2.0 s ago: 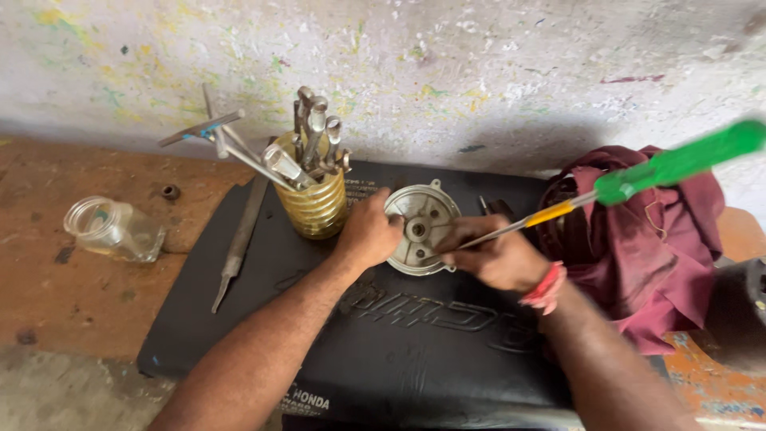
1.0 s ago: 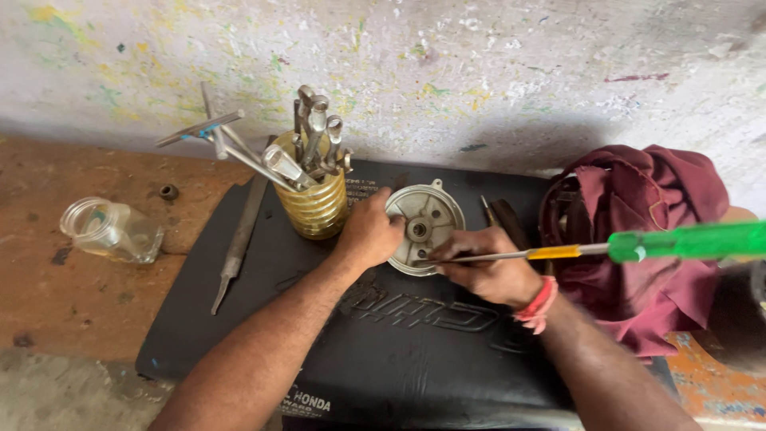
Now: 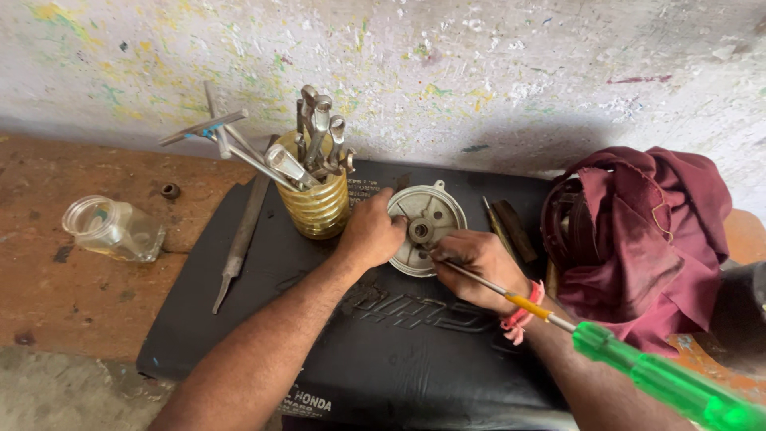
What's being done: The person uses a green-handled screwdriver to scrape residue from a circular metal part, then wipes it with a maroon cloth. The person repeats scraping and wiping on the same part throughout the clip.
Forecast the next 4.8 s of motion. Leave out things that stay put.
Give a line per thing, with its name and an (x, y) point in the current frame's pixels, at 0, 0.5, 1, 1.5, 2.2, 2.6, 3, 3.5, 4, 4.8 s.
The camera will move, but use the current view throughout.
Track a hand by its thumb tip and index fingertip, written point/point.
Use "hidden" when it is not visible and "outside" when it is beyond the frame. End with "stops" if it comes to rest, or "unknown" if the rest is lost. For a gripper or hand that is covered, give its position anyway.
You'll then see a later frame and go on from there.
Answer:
green-handled screwdriver: (565, 326) (562, 360) (546, 347) (579, 309) (653, 163) (456, 181) (468, 216) (417, 169) stops
circular metal cover: (424, 230) (424, 230) (423, 230) (423, 231) (432, 194) (422, 199) (423, 203) (415, 204) (426, 219) (417, 218)
maroon cloth: (643, 243) (643, 243) (643, 243) (643, 243) (643, 243) (643, 243) (643, 243) (634, 255) (604, 263) (585, 247)
left hand: (404, 219)/(390, 191) (402, 219)/(387, 189) (403, 220)/(390, 193) (403, 219)/(388, 192) (402, 201)/(407, 175) (397, 207)/(408, 174) (399, 196)/(400, 169) (405, 197)/(400, 182) (422, 206)/(424, 185) (403, 213)/(418, 194)
right hand: (439, 269)/(441, 263) (437, 283)/(438, 278) (436, 275)/(444, 272) (441, 267)/(442, 262) (509, 212)/(500, 215) (491, 241)/(497, 229) (494, 249)/(505, 227) (659, 273)/(672, 271) (496, 219)/(490, 228) (438, 257)/(435, 203)

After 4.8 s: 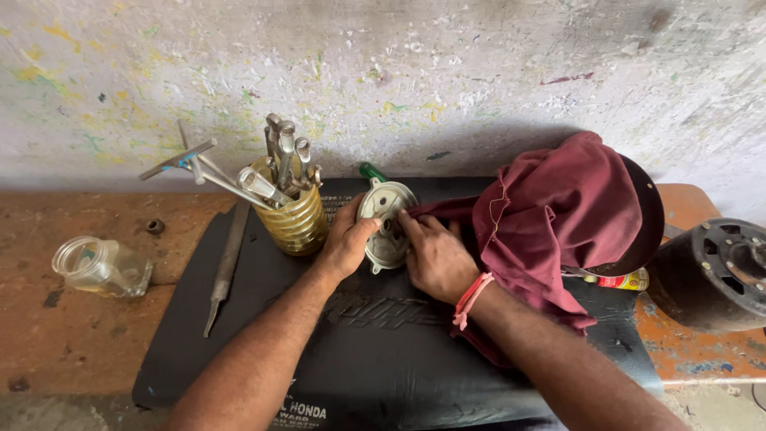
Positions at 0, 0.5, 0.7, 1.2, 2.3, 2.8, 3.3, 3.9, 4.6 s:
circular metal cover: (388, 224) (395, 223) (396, 224) (393, 227) (400, 223) stops
left hand: (374, 221)/(387, 202) (383, 231)/(389, 193) (383, 229)/(387, 192) (388, 237)/(392, 192) (390, 238)/(397, 193) (406, 232)/(403, 197) (407, 231)/(403, 199) (406, 229)/(401, 197) (397, 223)/(394, 196)
right hand: (412, 258)/(404, 209) (417, 255)/(412, 207) (418, 265)/(409, 239) (419, 249)/(405, 233) (400, 266)/(395, 259) (412, 268)/(398, 255) (410, 270)/(400, 260) (411, 273)/(402, 263) (412, 276)/(406, 254)

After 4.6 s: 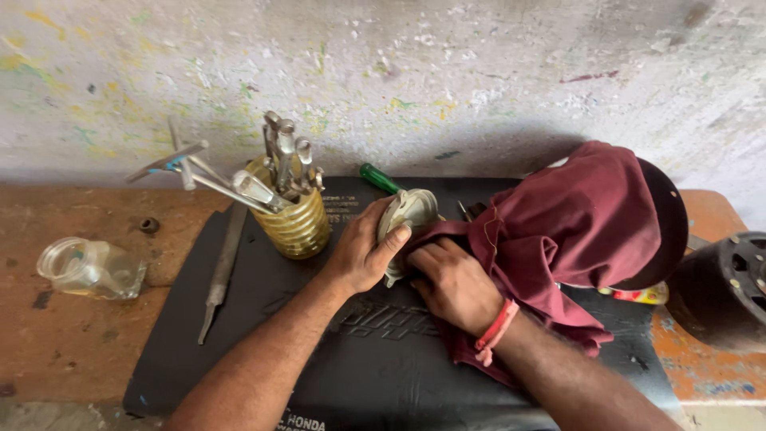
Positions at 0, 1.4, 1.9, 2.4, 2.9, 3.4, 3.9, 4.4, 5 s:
circular metal cover: (407, 221) (395, 208) (399, 217) (397, 218) (390, 179) (395, 219) (389, 208) (401, 226) (394, 221)
maroon cloth: (553, 242) (543, 240) (548, 250) (534, 255) (484, 278) (526, 289) (598, 248) (544, 261) (514, 253)
left hand: (405, 226)/(402, 196) (384, 203)/(387, 193) (383, 200)/(390, 196) (384, 197)/(388, 193) (383, 198)/(381, 182) (386, 203)/(384, 187) (377, 207)/(372, 174) (392, 203)/(389, 190) (385, 213)/(387, 190)
right hand: (419, 281)/(414, 258) (401, 301)/(385, 253) (421, 285)/(410, 256) (634, 202)/(656, 202) (632, 221)/(611, 227) (625, 178)/(613, 182) (664, 132)/(654, 139) (448, 214)/(446, 209) (417, 267)/(409, 216)

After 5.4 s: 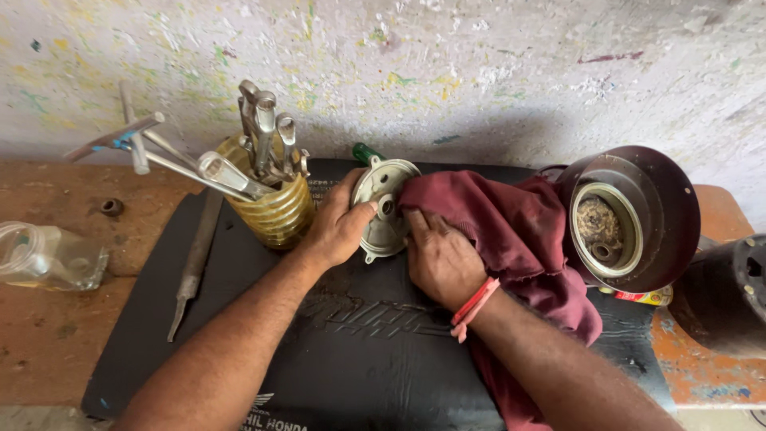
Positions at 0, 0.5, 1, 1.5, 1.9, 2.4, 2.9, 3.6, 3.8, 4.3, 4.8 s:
circular metal cover: (385, 207) (386, 210) (385, 211) (389, 208) (381, 209) (389, 210) (390, 210) (399, 212) (401, 212) (401, 209) (391, 208)
maroon cloth: (512, 245) (510, 253) (511, 259) (529, 260) (510, 259) (526, 262) (515, 259) (517, 269) (521, 268) (520, 264) (516, 261)
left hand: (374, 204)/(379, 176) (371, 205)/(378, 178) (371, 204)/(379, 179) (372, 204)/(377, 174) (375, 191)/(381, 177) (377, 193)/(381, 175) (373, 196)/(381, 170) (392, 206)/(399, 168) stops
right hand: (414, 245)/(407, 217) (419, 260)/(396, 243) (409, 243)/(403, 214) (434, 238)/(424, 226) (394, 253)/(389, 201) (423, 209)/(424, 180) (407, 256)/(392, 242) (403, 209)/(409, 199) (406, 207)/(408, 196) (408, 193)/(408, 186) (400, 226)/(390, 192)

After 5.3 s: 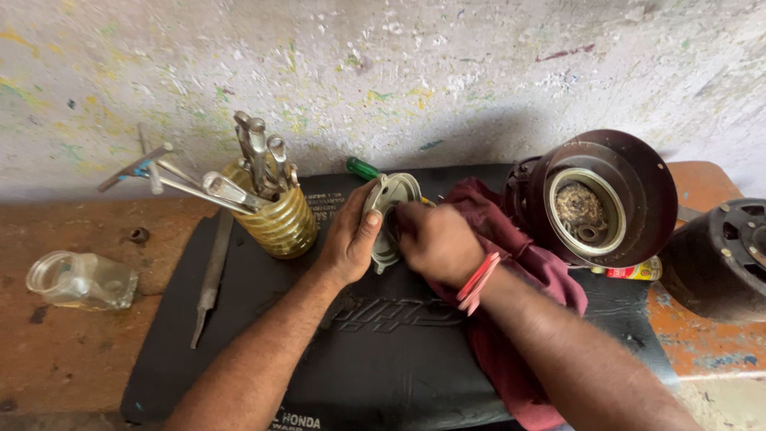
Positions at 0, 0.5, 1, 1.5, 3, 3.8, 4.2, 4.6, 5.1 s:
circular metal cover: (389, 218) (389, 201) (396, 208) (395, 214) (374, 221) (379, 225) (373, 206) (380, 223) (375, 219)
maroon cloth: (512, 263) (487, 259) (499, 264) (507, 271) (492, 262) (493, 271) (500, 271) (478, 301) (494, 275)
left hand: (376, 214)/(381, 177) (369, 214)/(378, 173) (383, 213)/(385, 175) (378, 210)/(375, 170) (355, 193)/(369, 193) (355, 208)/(376, 199) (327, 199)/(370, 193) (331, 192)/(372, 190) (350, 203)/(374, 186)
right hand: (408, 234)/(405, 214) (390, 265)/(372, 235) (396, 260)/(391, 255) (410, 265)/(398, 256) (397, 200)/(390, 180) (398, 192)/(395, 183) (392, 263)/(369, 249) (428, 220)/(424, 207) (392, 193)/(396, 182)

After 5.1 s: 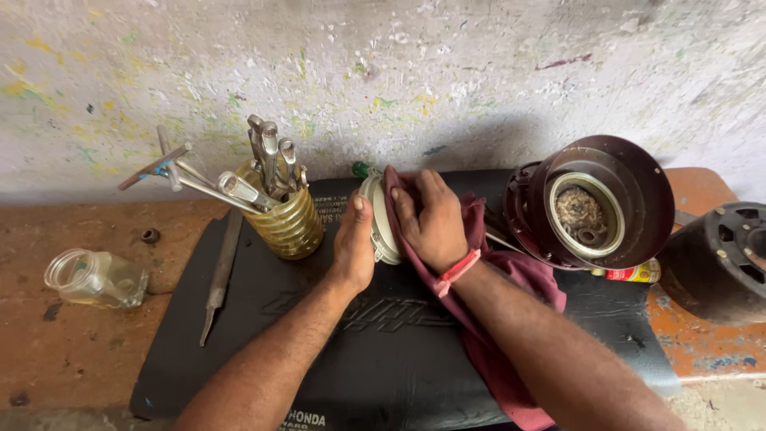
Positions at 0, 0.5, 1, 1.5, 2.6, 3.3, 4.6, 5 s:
circular metal cover: (379, 219) (378, 202) (386, 217) (384, 217) (366, 212) (377, 217) (383, 224) (386, 229)
maroon cloth: (497, 275) (492, 268) (478, 303) (484, 280) (478, 286) (476, 254) (576, 262) (576, 262)
left hand: (355, 203)/(379, 187) (341, 196)/(384, 193) (343, 192)/(377, 184) (342, 192)/(373, 185) (361, 199)/(374, 181) (350, 197)/(380, 184) (359, 196)/(383, 190) (386, 235)/(395, 204)
right hand: (396, 193)/(401, 183) (396, 261)/(368, 231) (463, 215)/(451, 212) (487, 170)/(493, 135) (567, 301)/(573, 297) (396, 234)/(396, 213) (502, 185)/(500, 175) (470, 205)/(470, 202)

